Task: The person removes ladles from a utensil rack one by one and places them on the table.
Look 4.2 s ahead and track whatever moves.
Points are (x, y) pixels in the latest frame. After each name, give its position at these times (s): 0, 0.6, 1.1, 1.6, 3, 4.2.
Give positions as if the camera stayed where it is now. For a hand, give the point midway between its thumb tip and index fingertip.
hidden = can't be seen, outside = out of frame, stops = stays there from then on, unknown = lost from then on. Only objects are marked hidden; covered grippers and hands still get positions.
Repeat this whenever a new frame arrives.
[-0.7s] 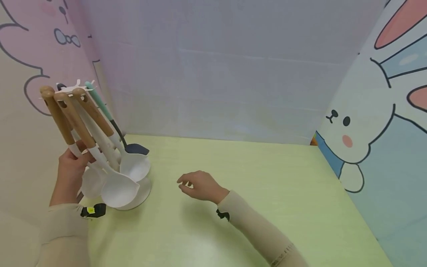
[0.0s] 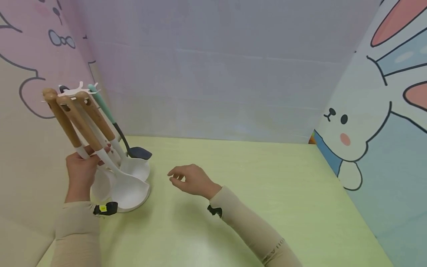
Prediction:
white utensil rack with hanging ladles: (104, 151) (131, 152) (164, 154) (190, 158) (229, 172) (231, 173)
white ladle with wooden handle: (113, 141) (140, 145) (171, 149) (198, 154) (236, 166) (240, 168)
dark ladle with mint handle: (116, 125) (146, 129) (179, 133) (207, 138) (250, 150) (253, 152)
left hand: (104, 144) (132, 148) (162, 152) (189, 156) (225, 168) (227, 169)
right hand: (168, 179) (179, 167) (196, 159) (210, 153) (234, 157) (236, 163)

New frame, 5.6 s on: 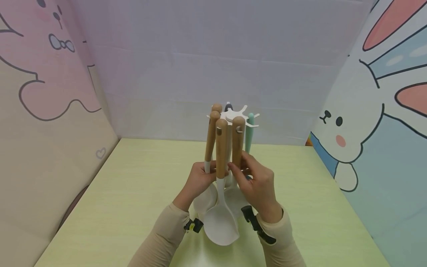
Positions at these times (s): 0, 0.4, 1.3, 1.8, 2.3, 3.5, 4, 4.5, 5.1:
white ladle with wooden handle: (236, 166) (237, 167) (239, 171) (244, 172) (246, 172) (253, 178) (257, 180) (260, 183) (266, 189)
right hand: (230, 160) (231, 161) (233, 166) (240, 165) (243, 165) (248, 171) (252, 172) (255, 174) (261, 180)

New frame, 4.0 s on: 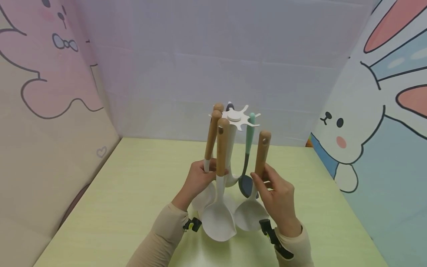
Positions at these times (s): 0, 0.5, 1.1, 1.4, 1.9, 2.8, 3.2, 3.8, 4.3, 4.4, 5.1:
white ladle with wooden handle: (258, 179) (261, 183) (267, 189) (269, 189) (276, 190) (287, 193) (293, 194) (304, 195) (311, 197) (312, 197) (318, 196)
right hand: (253, 171) (255, 174) (261, 180) (265, 181) (270, 180) (280, 180) (287, 179) (297, 179) (304, 180) (305, 180) (310, 178)

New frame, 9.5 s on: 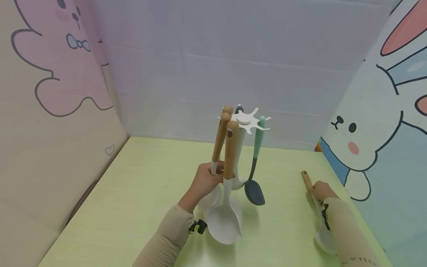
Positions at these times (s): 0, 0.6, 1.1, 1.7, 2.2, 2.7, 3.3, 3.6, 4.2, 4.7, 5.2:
left hand: (231, 172) (222, 169) (199, 152) (227, 124) (246, 122) (249, 122) (251, 125) (248, 124) (245, 125) (242, 126) (239, 126)
right hand: (308, 187) (308, 188) (310, 192) (309, 191) (309, 186) (305, 180) (281, 153) (266, 153) (246, 162) (243, 165) (242, 168)

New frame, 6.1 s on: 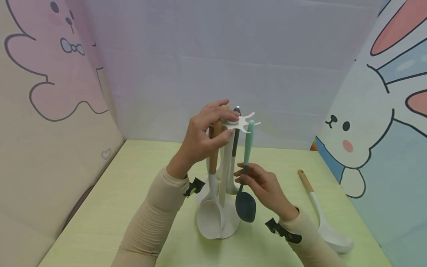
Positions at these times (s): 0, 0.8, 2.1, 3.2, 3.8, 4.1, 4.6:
dark ladle with mint handle: (246, 168) (244, 170) (246, 171) (249, 171) (252, 171) (253, 172) (256, 171)
right hand: (239, 173) (238, 175) (241, 175) (243, 176) (246, 176) (247, 177) (250, 177)

